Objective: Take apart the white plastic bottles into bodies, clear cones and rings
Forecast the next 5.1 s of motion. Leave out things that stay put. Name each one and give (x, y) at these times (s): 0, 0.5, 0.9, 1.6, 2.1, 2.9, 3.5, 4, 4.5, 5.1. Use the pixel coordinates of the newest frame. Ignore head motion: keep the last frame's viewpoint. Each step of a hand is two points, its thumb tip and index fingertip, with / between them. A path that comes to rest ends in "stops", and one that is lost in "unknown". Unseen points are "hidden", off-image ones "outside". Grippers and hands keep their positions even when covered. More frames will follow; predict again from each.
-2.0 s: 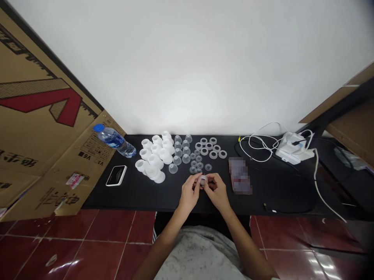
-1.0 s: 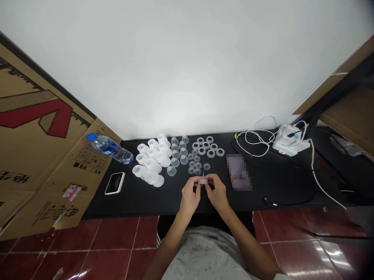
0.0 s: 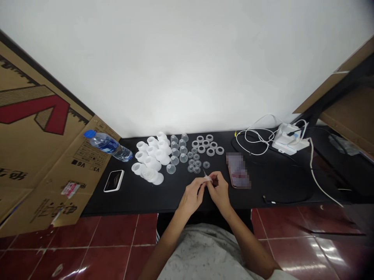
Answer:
translucent ring with teat: (207, 179) (208, 179) (209, 180) (206, 183) (210, 179) (210, 178) (205, 178) (205, 177) (202, 177) (199, 180)
white plastic bottle body: (163, 157) (163, 157) (163, 157) (163, 157) (163, 157) (161, 157) (191, 179) (194, 180) (189, 189) (187, 188)
left hand: (203, 185)/(208, 181) (205, 185)/(209, 177) (205, 186)/(210, 179) (200, 184)/(204, 179) (202, 187)/(205, 182) (162, 156)/(164, 157) (181, 164)/(183, 167) (195, 176)/(194, 171) (189, 179)/(188, 179) (194, 177)/(194, 174)
right hand: (208, 179)/(209, 179) (209, 179)/(210, 178) (209, 179)/(210, 175) (207, 182)/(201, 176) (211, 179)/(207, 175) (210, 179)/(208, 173) (206, 181)/(205, 173) (202, 183)/(205, 174) (204, 180)/(204, 173) (202, 185)/(202, 177)

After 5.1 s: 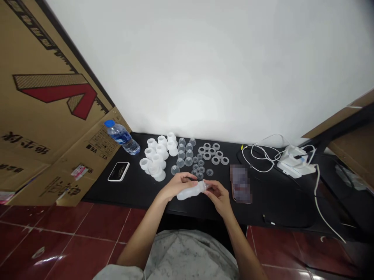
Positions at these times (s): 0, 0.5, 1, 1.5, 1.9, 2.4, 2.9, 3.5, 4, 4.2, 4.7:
left hand: (198, 182)/(197, 180) (197, 183)/(195, 185) (197, 184)/(193, 182) (198, 196)/(197, 180) (192, 191)/(190, 182) (188, 178)/(182, 194) (194, 189)/(192, 180) (195, 195)/(193, 186) (196, 198)/(194, 187) (195, 196)/(196, 188) (195, 193)/(197, 185)
right hand: (205, 192)/(205, 184) (203, 197)/(204, 189) (203, 196)/(203, 187) (205, 189)/(203, 183) (205, 193)/(206, 182) (201, 198)/(202, 187) (209, 189)/(209, 180) (213, 184)/(211, 183) (210, 189)/(208, 180) (208, 188)/(208, 180) (207, 190)/(208, 181)

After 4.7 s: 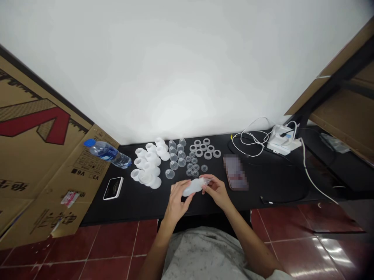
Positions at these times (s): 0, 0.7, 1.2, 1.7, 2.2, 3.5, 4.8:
translucent ring with teat: (202, 183) (201, 183) (193, 180) (190, 177) (188, 175) (195, 183) (171, 183)
white plastic bottle body: (192, 187) (191, 189) (186, 191) (182, 190) (180, 182) (182, 189) (175, 185)
clear cone cap: (169, 173) (169, 173) (169, 173) (168, 173) (195, 156) (200, 181) (170, 182)
left hand: (192, 192)/(192, 184) (192, 193)/(191, 184) (186, 192)/(183, 185) (184, 189)/(183, 184) (177, 184)/(175, 179) (186, 189)/(183, 184) (178, 188)/(163, 180)
right hand: (202, 186)/(202, 178) (203, 185)/(204, 175) (212, 171)/(211, 172) (167, 177)/(167, 172) (195, 157)/(199, 153) (198, 184)/(203, 179) (200, 184)/(197, 180)

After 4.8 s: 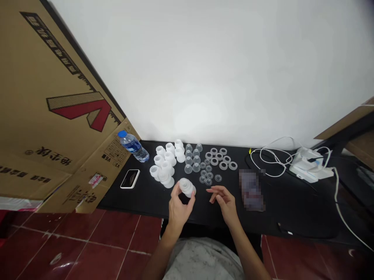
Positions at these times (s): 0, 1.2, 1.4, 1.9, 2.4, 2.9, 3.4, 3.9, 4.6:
white plastic bottle body: (188, 189) (179, 174) stops
clear cone cap: (184, 184) (176, 170) stops
translucent plastic ring: (223, 165) (224, 166) (226, 171) (207, 197) (203, 189) (203, 185) (204, 186) (206, 186) (210, 189)
clear silicone teat: (218, 178) (218, 178) (218, 178) (218, 178) (217, 178) (219, 192) (214, 186) (210, 189) (210, 189)
left hand: (191, 192)/(178, 181) (194, 187)/(194, 182) (208, 200)/(209, 201) (206, 195)/(207, 195) (203, 188)/(201, 188) (204, 187)/(201, 182) (205, 189)/(202, 183) (206, 189)/(204, 184) (210, 197)/(211, 187)
right hand: (216, 194)/(212, 188) (225, 170)/(223, 169) (228, 172)/(226, 174) (209, 196)/(208, 197) (216, 179)/(217, 178) (220, 183)/(218, 187) (215, 186)/(215, 183) (211, 188)/(213, 189) (212, 190)/(210, 187)

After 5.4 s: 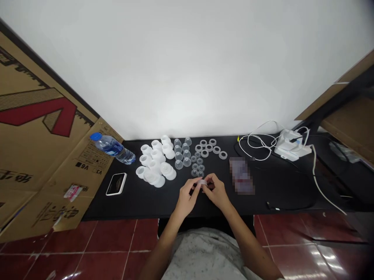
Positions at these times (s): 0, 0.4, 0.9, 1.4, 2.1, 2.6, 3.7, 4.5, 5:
translucent plastic ring: (203, 182) (207, 180) (203, 185) (205, 185) (201, 188) (210, 184) (211, 182) stops
clear silicone teat: (203, 180) (206, 178) (203, 183) (204, 182) (202, 187) (210, 181) (211, 178) (208, 180) (211, 178)
white plastic bottle body: (168, 152) (168, 152) (168, 152) (168, 152) (168, 152) (168, 152) (165, 149) (191, 177) (196, 189)
left hand: (200, 185)/(203, 179) (199, 184)/(203, 180) (200, 187)/(202, 183) (203, 192)/(204, 188) (199, 190)/(201, 186) (191, 185)/(194, 181) (169, 145)/(163, 144) (199, 183)/(196, 175) (197, 189)/(196, 184)
right hand: (202, 184)/(205, 183) (205, 181)/(209, 181) (205, 186)/(205, 185) (206, 184)/(206, 182) (203, 187)/(196, 184) (211, 184)/(205, 180) (208, 183)/(207, 176) (208, 184)/(203, 174) (210, 184)/(209, 177)

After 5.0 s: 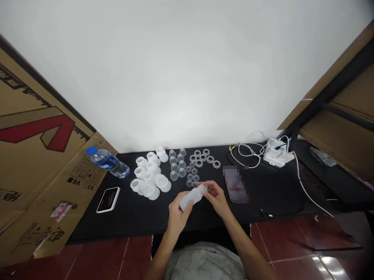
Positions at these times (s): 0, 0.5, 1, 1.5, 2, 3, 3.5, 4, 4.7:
translucent plastic ring: (202, 190) (197, 193) (200, 189) (201, 189) (201, 190) (201, 187) (201, 189) (197, 195) (179, 184)
clear silicone teat: (205, 187) (202, 191) (205, 187) (204, 188) (204, 187) (205, 184) (203, 186) (200, 192) (179, 179)
white plastic bottle body: (191, 199) (185, 198) (188, 195) (192, 198) (191, 199) (191, 197) (195, 204) (193, 203) (181, 200)
left hand: (191, 199)/(190, 194) (180, 186)/(184, 200) (190, 196)/(187, 191) (194, 203)/(193, 196) (195, 200)/(194, 190) (195, 199)/(195, 190) (196, 201)/(200, 201) (196, 208)/(194, 195) (180, 197)/(184, 195)
right hand: (204, 192)/(203, 186) (195, 201)/(196, 187) (202, 190)/(200, 184) (205, 185)/(203, 187) (203, 185)/(199, 183) (202, 188)/(204, 179) (203, 188)/(198, 184) (200, 196)/(198, 191) (179, 171)/(182, 169)

